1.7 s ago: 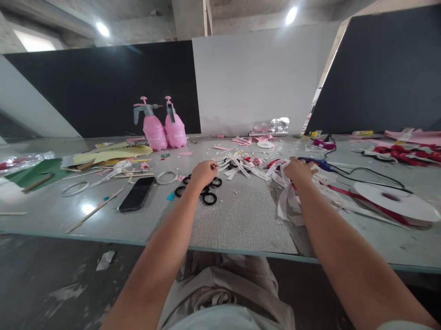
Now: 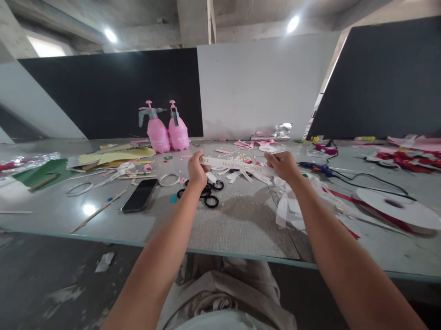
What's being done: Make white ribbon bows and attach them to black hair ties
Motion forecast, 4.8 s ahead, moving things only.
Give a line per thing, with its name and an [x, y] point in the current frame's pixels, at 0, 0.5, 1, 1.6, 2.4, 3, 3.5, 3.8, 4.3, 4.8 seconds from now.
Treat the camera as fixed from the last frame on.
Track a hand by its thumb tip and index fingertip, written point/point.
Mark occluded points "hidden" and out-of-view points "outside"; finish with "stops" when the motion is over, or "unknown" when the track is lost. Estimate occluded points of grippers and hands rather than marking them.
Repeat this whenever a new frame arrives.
white printed ribbon strip: [236, 166] [231, 164] [241, 180] [235, 172] [242, 176] [234, 166] [236, 175] stops
left hand: [203, 150]/[200, 161] [194, 149]/[193, 160] [248, 176]/[239, 168] [235, 165]/[231, 173] [231, 161]/[232, 156] [234, 166]/[224, 171] [241, 170]/[238, 175] [243, 173]/[238, 176] [240, 168]/[234, 174] [242, 172]/[235, 178]
right hand: [263, 154]/[273, 167] [263, 156]/[268, 165] [244, 171]/[244, 169] [281, 153]/[285, 151] [253, 162]/[260, 168] [242, 168]/[245, 169] [241, 171]/[240, 172] [241, 170]/[240, 170] [248, 169]/[241, 168] [242, 172]/[240, 173]

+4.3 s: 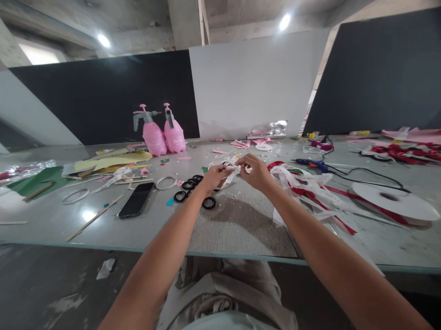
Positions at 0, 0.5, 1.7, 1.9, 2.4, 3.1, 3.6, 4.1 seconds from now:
white printed ribbon strip: [232, 173] [230, 173] [232, 173] [232, 173] [237, 170] [240, 167] [241, 165] [236, 171]
left hand: [235, 169]/[230, 175] [237, 172]/[231, 179] [236, 171]/[231, 178] [237, 173]/[231, 179] [235, 171]/[233, 177] [233, 167]/[230, 173] [230, 165]/[228, 164] [233, 169]/[229, 165]
right hand: [243, 169]/[236, 168] [237, 172]/[235, 173] [239, 171]/[237, 173] [240, 172]/[236, 173] [246, 164]/[245, 168] [254, 158]/[260, 167] [254, 157]/[252, 165] [235, 169]/[236, 172]

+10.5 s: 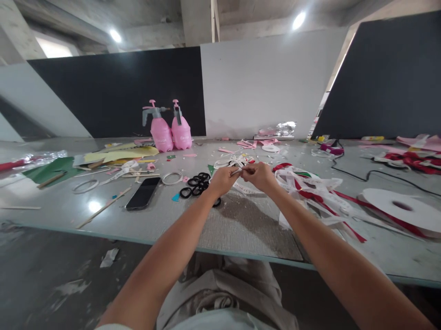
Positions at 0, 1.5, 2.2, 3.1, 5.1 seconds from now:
left hand: [241, 172]/[236, 181] [241, 169]/[238, 177] [241, 174]/[243, 177] [241, 169]/[242, 173] unknown
right hand: [245, 174]/[242, 176] [245, 167]/[241, 170] [244, 175]/[242, 173] [244, 171]/[241, 168] [244, 166]/[241, 164]

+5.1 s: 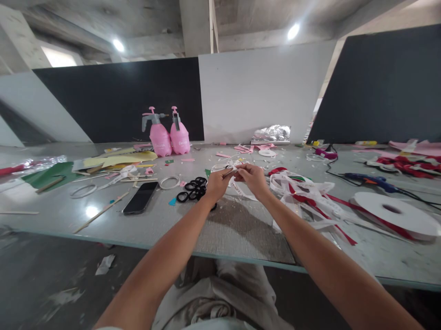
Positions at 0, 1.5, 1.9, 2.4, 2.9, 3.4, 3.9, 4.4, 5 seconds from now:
white printed ribbon strip: [236, 178] [234, 181] [235, 182] [243, 179] [239, 181] [245, 174] [249, 170] [241, 186] [242, 182]
right hand: [238, 171]/[236, 169] [237, 177]/[236, 180] [238, 179]/[238, 179] [268, 164]/[264, 169] [238, 169]/[235, 171] [260, 156]/[265, 163] [269, 158]/[271, 162] [232, 178]/[234, 179] [241, 171]/[240, 167]

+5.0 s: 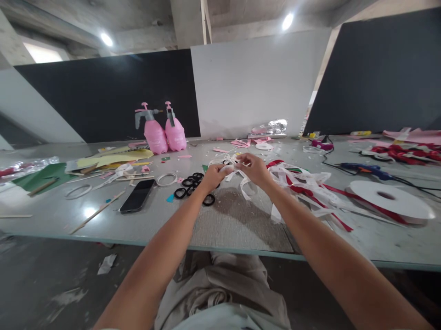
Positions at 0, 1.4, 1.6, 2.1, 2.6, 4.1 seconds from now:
white printed ribbon strip: [239, 175] [237, 175] [239, 176] [242, 185] [240, 182] [240, 187]
left hand: [234, 169]/[229, 176] [234, 170]/[232, 174] [232, 168]/[228, 175] [224, 162]/[221, 160] [235, 169]/[231, 170] [229, 171]/[230, 172]
right hand: [238, 164]/[237, 160] [239, 169]/[236, 169] [238, 163]/[235, 168] [235, 166]/[244, 170] [234, 165]/[239, 171] [229, 169]/[239, 173]

